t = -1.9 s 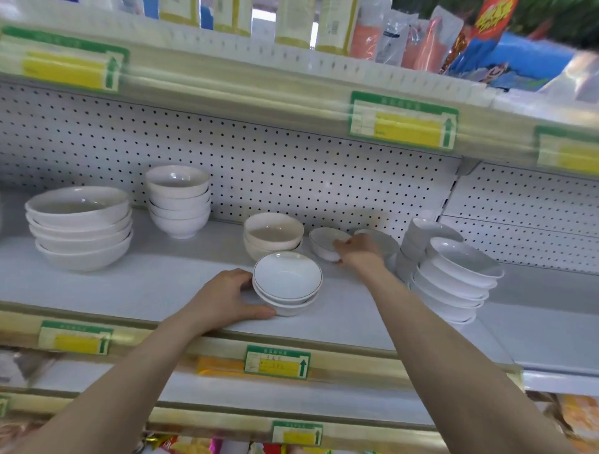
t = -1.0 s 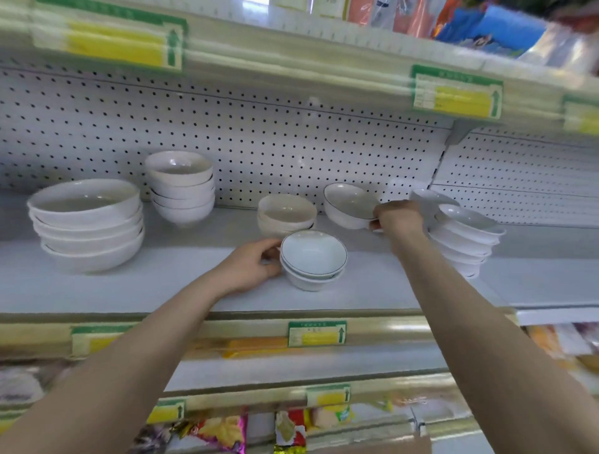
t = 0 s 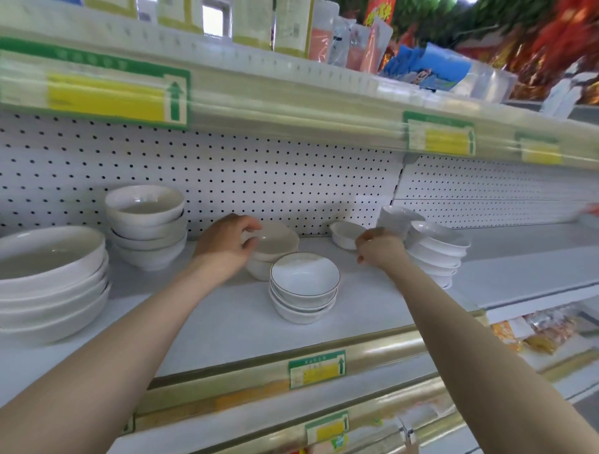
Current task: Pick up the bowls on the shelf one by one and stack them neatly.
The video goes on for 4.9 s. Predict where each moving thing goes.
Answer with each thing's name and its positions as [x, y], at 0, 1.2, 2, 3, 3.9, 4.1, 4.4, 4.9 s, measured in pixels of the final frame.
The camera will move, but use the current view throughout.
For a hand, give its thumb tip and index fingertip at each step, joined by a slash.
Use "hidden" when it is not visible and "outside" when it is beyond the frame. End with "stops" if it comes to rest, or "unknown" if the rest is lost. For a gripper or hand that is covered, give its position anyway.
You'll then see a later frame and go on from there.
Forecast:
small white dish: [346, 235] [325, 250] [318, 247] [325, 266] stops
nested pair of cream and white bowls: [272, 246] [272, 246] [272, 246] [272, 246] [269, 248] [257, 242] [201, 200] [50, 211]
left hand: [254, 238]/[258, 227] [261, 224]/[260, 217] [292, 323]/[279, 284] [316, 309]/[303, 278] [253, 287]/[230, 259] [252, 278]/[227, 252] [188, 236]/[154, 212] [38, 287]/outside
right hand: [360, 245]/[357, 247] [352, 242]/[349, 241] [350, 248]/[342, 250] [361, 263]/[356, 270] [283, 234]/[290, 234] [274, 228]/[281, 227] [230, 199]/[231, 204] [100, 202]/[105, 207]

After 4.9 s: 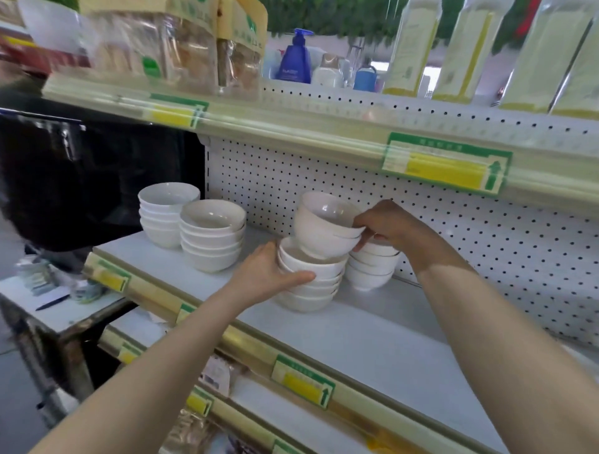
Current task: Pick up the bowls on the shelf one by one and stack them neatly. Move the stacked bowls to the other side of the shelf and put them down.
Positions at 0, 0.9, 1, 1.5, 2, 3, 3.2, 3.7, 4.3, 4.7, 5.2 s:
nested pair of cream and white bowls: [328, 226] [316, 238] [319, 238] [319, 239] [317, 237] [313, 237] [313, 237] [350, 249] outside hidden hidden
stack of four white bowls: [310, 280] [310, 280] [310, 280] [310, 280] [310, 280] [302, 282] [302, 283] [332, 305] outside hidden hidden
left hand: [315, 272]/[289, 251] [311, 273]/[300, 236] [311, 265]/[299, 233] [310, 263]/[300, 230] [313, 262]/[303, 231] [292, 313]/[306, 263] [290, 311]/[301, 269] [317, 342]/[337, 279] outside unknown
right hand: [357, 227]/[358, 232] [349, 235]/[351, 245] [353, 228]/[350, 234] [354, 228]/[351, 238] [358, 234]/[360, 233] [350, 222]/[332, 226] [352, 222]/[333, 228] [420, 237]/[384, 241] unknown

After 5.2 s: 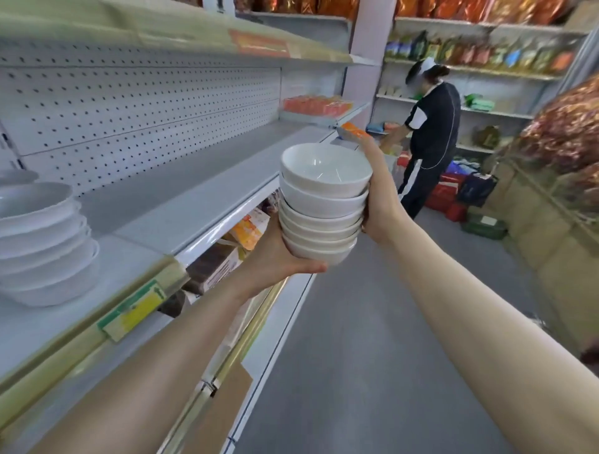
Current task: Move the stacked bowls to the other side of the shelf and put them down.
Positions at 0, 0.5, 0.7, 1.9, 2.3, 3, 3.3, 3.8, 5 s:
nested pair of cream and white bowls: [325, 179] [363, 143] [372, 132] [333, 94] [314, 95] [304, 94] stops
stack of four white bowls: [320, 236] [356, 184] [366, 169] [325, 121] [303, 123] [291, 122] stops
left hand: [324, 268]/[302, 214] [362, 200]/[346, 167] [375, 180]/[358, 154] [334, 126]/[327, 109] [314, 127]/[301, 116] [303, 125]/[285, 114] [302, 121]/[287, 110] [304, 117]/[292, 109] [304, 115]/[283, 114]
right hand: [363, 139]/[331, 157] [382, 126]/[366, 139] [387, 119]/[371, 128] [331, 89]/[321, 96] [307, 91]/[300, 97] [296, 89]/[289, 97] [294, 89]/[290, 98] [290, 92]/[287, 95] [291, 92]/[289, 89]

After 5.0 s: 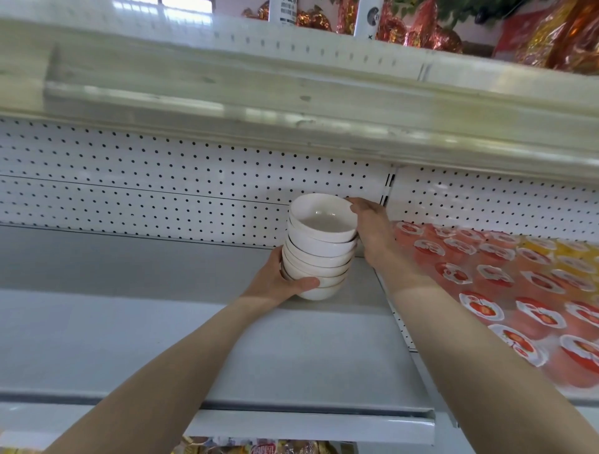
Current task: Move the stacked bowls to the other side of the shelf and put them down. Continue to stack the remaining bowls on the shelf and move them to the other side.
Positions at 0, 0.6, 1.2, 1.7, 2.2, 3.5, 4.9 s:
left hand: [319, 283]/[296, 250] [310, 283]/[293, 242] [101, 282]/[89, 237] unknown
right hand: [352, 210]/[339, 201] [345, 192]/[334, 179] [193, 237]/[188, 210] unknown

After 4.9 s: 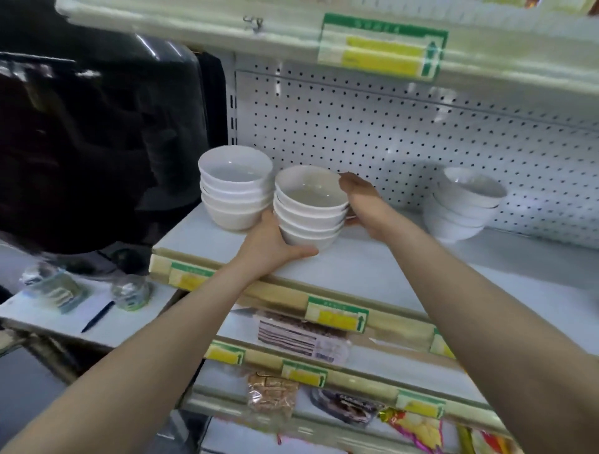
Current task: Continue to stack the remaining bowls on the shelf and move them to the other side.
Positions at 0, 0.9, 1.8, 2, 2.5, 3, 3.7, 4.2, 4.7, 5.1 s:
stack of four cream-white bowls: [311, 208] outside outside outside outside outside outside outside outside outside
left hand: [321, 251]/[288, 202] outside/[568, 271] outside outside outside outside outside outside outside outside
right hand: [343, 183]/[329, 185] outside outside outside outside outside outside outside outside outside

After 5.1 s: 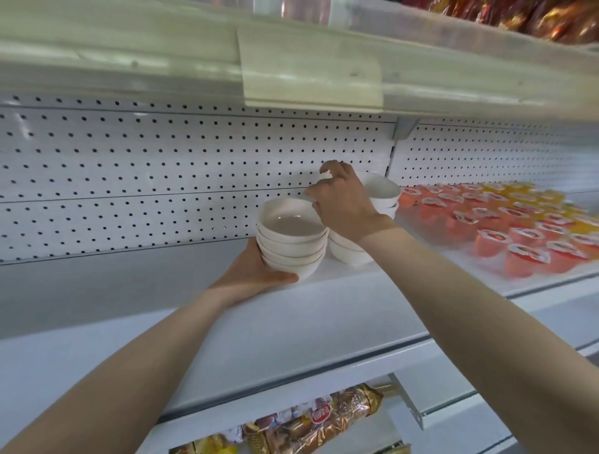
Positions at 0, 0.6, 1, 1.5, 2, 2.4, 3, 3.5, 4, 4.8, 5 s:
left hand: [300, 278]/[286, 234] [302, 278]/[284, 237] [224, 270]/[214, 237] outside unknown
right hand: [324, 203]/[317, 202] [319, 204]/[313, 200] [275, 194]/[271, 191] outside unknown

